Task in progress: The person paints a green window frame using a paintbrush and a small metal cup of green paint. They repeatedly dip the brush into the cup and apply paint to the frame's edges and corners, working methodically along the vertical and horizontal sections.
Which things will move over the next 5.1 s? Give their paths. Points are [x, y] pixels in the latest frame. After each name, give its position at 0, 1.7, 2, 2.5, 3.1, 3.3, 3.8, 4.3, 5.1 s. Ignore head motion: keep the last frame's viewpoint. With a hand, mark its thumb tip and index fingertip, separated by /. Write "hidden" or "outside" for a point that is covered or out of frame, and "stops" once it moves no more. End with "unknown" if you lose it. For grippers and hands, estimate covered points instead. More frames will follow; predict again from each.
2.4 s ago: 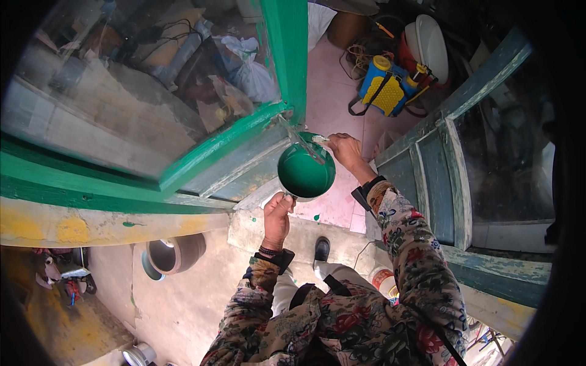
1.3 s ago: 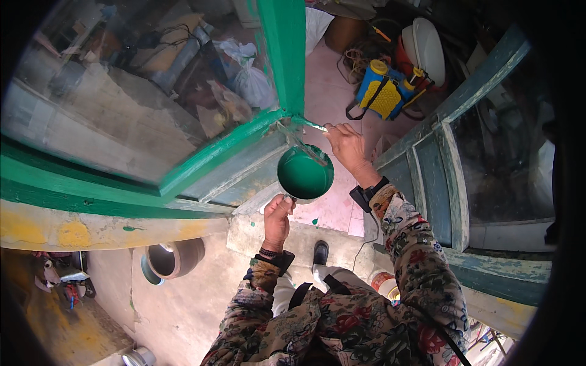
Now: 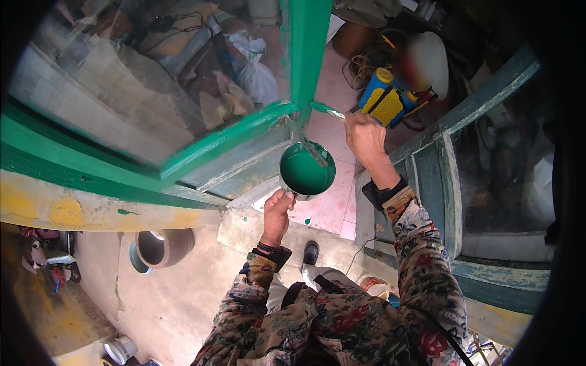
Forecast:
small metal cup of green paint: [307, 169] [299, 184] [278, 202] [251, 220] [237, 219] [234, 220] [230, 222] stops
paintbrush: [333, 113] [333, 130] [303, 142] [290, 141] [291, 133] [292, 141] [292, 134] [268, 149] [272, 146]
left hand: [289, 193]/[287, 206] [283, 205]/[282, 217] [263, 227]/[263, 237] [231, 246]/[233, 257] [212, 243]/[212, 255] [208, 244]/[209, 254] [204, 245]/[204, 255] stops
right hand: [343, 122]/[345, 117] [338, 147]/[332, 150] [310, 159]/[312, 143] [290, 159]/[295, 142] [290, 156]/[298, 144] [290, 158]/[298, 146] [290, 156]/[297, 148] [273, 163]/[278, 156] [272, 164]/[276, 155]

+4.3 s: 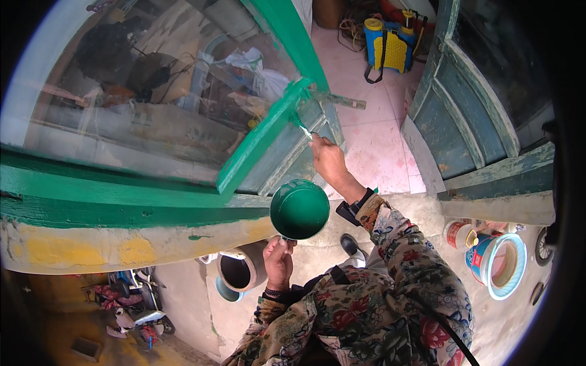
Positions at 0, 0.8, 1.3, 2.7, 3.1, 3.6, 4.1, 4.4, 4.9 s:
small metal cup of green paint: [299, 210] [298, 211] [296, 210] [293, 213] [290, 220] [280, 223] [283, 223] stops
paintbrush: [305, 131] [307, 126] [303, 132] [319, 114] [287, 153] [315, 121] [304, 126] [332, 115] [329, 121]
left hand: [281, 241]/[284, 252] [280, 242]/[283, 252] [278, 241]/[283, 252] [275, 244]/[280, 253] [273, 249]/[277, 258] [266, 253]/[270, 262] [269, 252]/[273, 263] stops
right hand: [315, 141]/[317, 133] [314, 141]/[315, 132] [313, 143]/[317, 139] [329, 135]/[329, 121] [303, 162]/[302, 152] [314, 145]/[313, 135] [312, 141]/[313, 132] [329, 126]/[333, 122] [335, 126]/[338, 125]

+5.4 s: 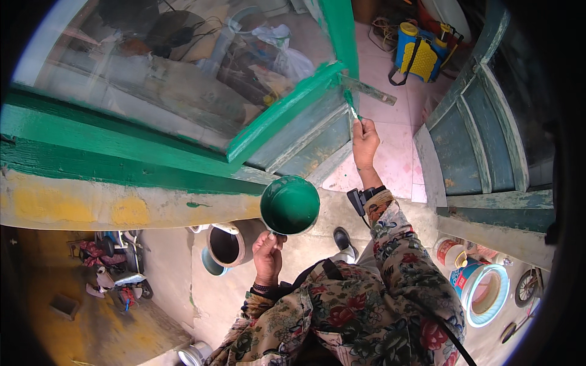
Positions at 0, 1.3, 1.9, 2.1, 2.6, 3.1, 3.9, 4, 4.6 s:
small metal cup of green paint: [289, 206] [305, 201] [305, 204] [309, 204] [312, 205] [319, 210] [315, 207] stops
paintbrush: [353, 109] [345, 99] [377, 94] [403, 83] [401, 85] [363, 98] [354, 87] [357, 80] [358, 79]
left hand: [270, 235]/[274, 245] [284, 232]/[285, 245] [285, 235]/[287, 248] [289, 234]/[291, 247] [292, 235]/[293, 247] [297, 237]/[300, 249] [293, 236]/[297, 247] stops
right hand: [350, 122]/[351, 125] [353, 115]/[355, 117] [384, 106]/[386, 107] [405, 98]/[404, 98] [402, 102]/[401, 98] [370, 112]/[372, 106] [366, 96]/[365, 98] [368, 92]/[367, 94] [369, 92]/[368, 92]

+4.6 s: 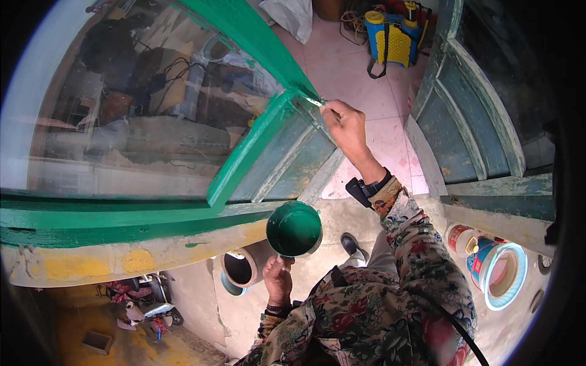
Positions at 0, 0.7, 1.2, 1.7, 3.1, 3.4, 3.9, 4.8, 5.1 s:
small metal cup of green paint: [294, 229] [295, 229] [295, 229] [293, 230] [283, 238] stops
paintbrush: [312, 101] [316, 105] [331, 106] [318, 121] [317, 110] [297, 155] [290, 156] [306, 129] [296, 122]
left hand: [278, 259]/[283, 268] [278, 258]/[283, 267] [278, 259]/[283, 268] [277, 260]/[282, 268] [268, 265]/[272, 275] stops
right hand: [326, 111]/[326, 111] [326, 119]/[323, 113] [336, 115]/[337, 109] [327, 132]/[330, 128] [328, 115]/[330, 117] [308, 158]/[311, 157] [303, 156]/[306, 156] [319, 132]/[321, 133] [308, 129]/[310, 129]

